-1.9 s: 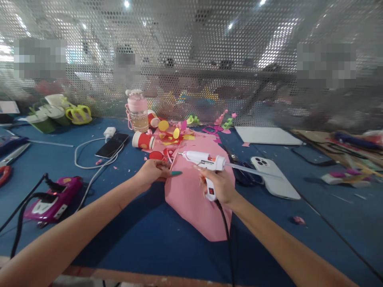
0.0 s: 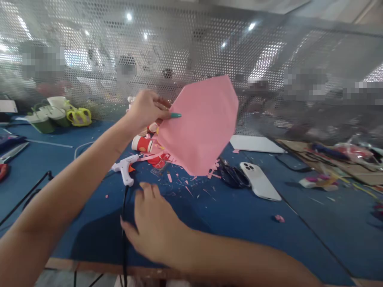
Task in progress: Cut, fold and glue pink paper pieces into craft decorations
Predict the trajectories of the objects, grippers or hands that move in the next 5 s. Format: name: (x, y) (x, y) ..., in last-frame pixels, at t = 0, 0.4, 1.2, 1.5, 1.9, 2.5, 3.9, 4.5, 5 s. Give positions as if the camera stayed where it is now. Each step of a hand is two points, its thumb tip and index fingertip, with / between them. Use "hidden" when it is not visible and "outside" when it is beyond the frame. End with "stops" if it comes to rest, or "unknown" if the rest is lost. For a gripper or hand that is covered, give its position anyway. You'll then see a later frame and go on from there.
pink octagonal paper sheet: (199, 126) (186, 211) (180, 222) stops
left hand: (174, 115)/(170, 109) (171, 172)/(172, 165) (167, 184)/(172, 178) (168, 185)/(173, 177) (168, 185)/(170, 175) (177, 199)/(177, 178) (178, 202)/(179, 180) (176, 205)/(179, 181) (173, 209)/(179, 179)

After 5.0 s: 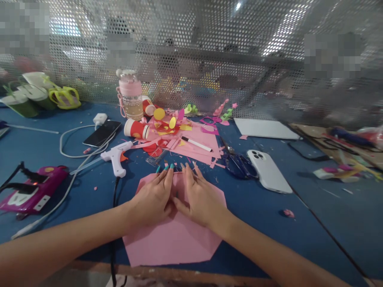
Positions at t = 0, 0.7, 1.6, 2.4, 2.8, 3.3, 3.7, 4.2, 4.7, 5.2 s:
white hot glue gun: (116, 155) (116, 155) (116, 155) (116, 155) (116, 155) (114, 153) (115, 146) (118, 134) (134, 124) (138, 143)
left hand: (168, 203)/(176, 170) (166, 205)/(174, 171) (165, 207)/(173, 170) (165, 207)/(175, 170) (162, 206)/(172, 172) (122, 165)/(112, 154) (122, 157)/(104, 148) (127, 145)/(127, 136) (139, 142)/(137, 134) (136, 152)/(135, 148)
right hand: (175, 196)/(182, 165) (172, 198)/(187, 160) (170, 202)/(182, 164) (170, 203)/(176, 167) (169, 202)/(176, 169) (167, 199)/(184, 168) (169, 196)/(184, 167) (174, 193)/(183, 164) (174, 192)/(183, 164) (184, 162)/(179, 150)

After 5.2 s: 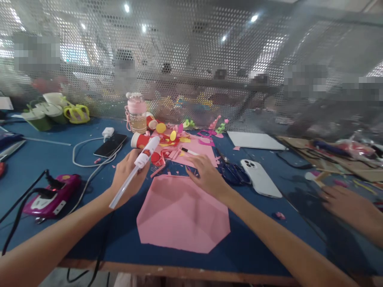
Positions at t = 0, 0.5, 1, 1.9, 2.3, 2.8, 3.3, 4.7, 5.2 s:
white hot glue gun: (147, 152) (150, 156) (163, 177) (172, 198) (174, 197) (173, 197) (171, 197) (176, 196) (143, 162)
left hand: (146, 160)/(145, 157) (146, 164)/(146, 159) (156, 179)/(154, 173) (157, 194)/(162, 192) (158, 193)/(162, 191) (157, 192)/(161, 191) (155, 193)/(160, 191) (160, 193)/(164, 191) (137, 167)/(131, 162)
right hand: (187, 169)/(182, 158) (173, 152)/(169, 152) (195, 160)/(186, 151) (191, 186)/(183, 164) (191, 186)/(182, 166) (191, 186)/(182, 166) (192, 187)/(183, 166) (192, 187)/(185, 164) (192, 185)/(185, 161)

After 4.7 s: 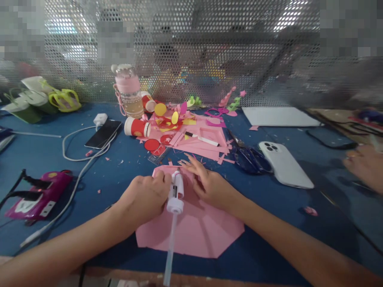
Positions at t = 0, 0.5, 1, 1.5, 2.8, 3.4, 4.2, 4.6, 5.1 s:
white hot glue gun: (176, 193) (135, 154) (108, 161) stops
left hand: (157, 189)/(163, 185) (128, 161)/(122, 154) (174, 184)/(171, 157) (184, 193)/(177, 159) (183, 192)/(172, 151) (154, 160)/(154, 160) (177, 190)/(170, 150) (176, 188)/(172, 153) (171, 179)/(171, 152)
right hand: (195, 180)/(186, 153) (195, 178)/(186, 151) (194, 179)/(184, 154) (195, 179)/(185, 152) (195, 181)/(186, 154) (193, 178)/(192, 145) (187, 188)/(182, 155) (188, 188)/(180, 157) (196, 181)/(201, 145)

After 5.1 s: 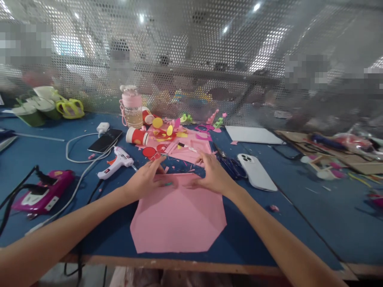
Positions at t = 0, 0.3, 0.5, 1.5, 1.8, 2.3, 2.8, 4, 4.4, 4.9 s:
pink octagonal paper sheet: (178, 213) (179, 209) (181, 165) (160, 143) (160, 143) (157, 137) (134, 122) (138, 125) (152, 134) (155, 138)
large blue-handled scissors: (230, 165) (230, 165) (228, 164) (221, 159) (222, 160) (224, 149) (210, 165) (213, 166) stops
left hand: (167, 180)/(168, 157) (170, 171)/(165, 155) (144, 137)/(146, 138) (157, 156)/(152, 150) (157, 156)/(152, 149) (153, 151)/(146, 142) (139, 142)/(128, 132) (141, 145)/(131, 134) (151, 151)/(141, 139) (153, 154)/(145, 143)
right hand: (187, 182)/(192, 153) (195, 180)/(197, 176) (206, 156)/(210, 157) (222, 166)/(230, 159) (220, 165)/(228, 158) (216, 150)/(218, 151) (212, 156)/(200, 168) (202, 160)/(203, 173) (199, 159)/(204, 174) (200, 157)/(205, 174)

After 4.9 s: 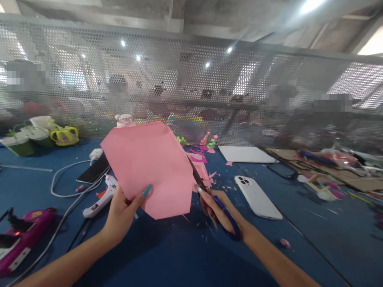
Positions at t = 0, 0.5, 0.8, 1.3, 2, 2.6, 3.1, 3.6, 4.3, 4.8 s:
pink octagonal paper sheet: (150, 169) (149, 168) (151, 169) (151, 170) (155, 173) (160, 176) (160, 176) (165, 181) (167, 183) (170, 186)
left hand: (148, 187)/(140, 174) (148, 188)/(141, 181) (149, 188)/(142, 176) (149, 189)/(144, 178) (152, 191)/(146, 181) (154, 195)/(148, 183) (154, 196)/(148, 183) (158, 199)/(152, 190) (160, 202)/(152, 195) (161, 203)/(152, 195)

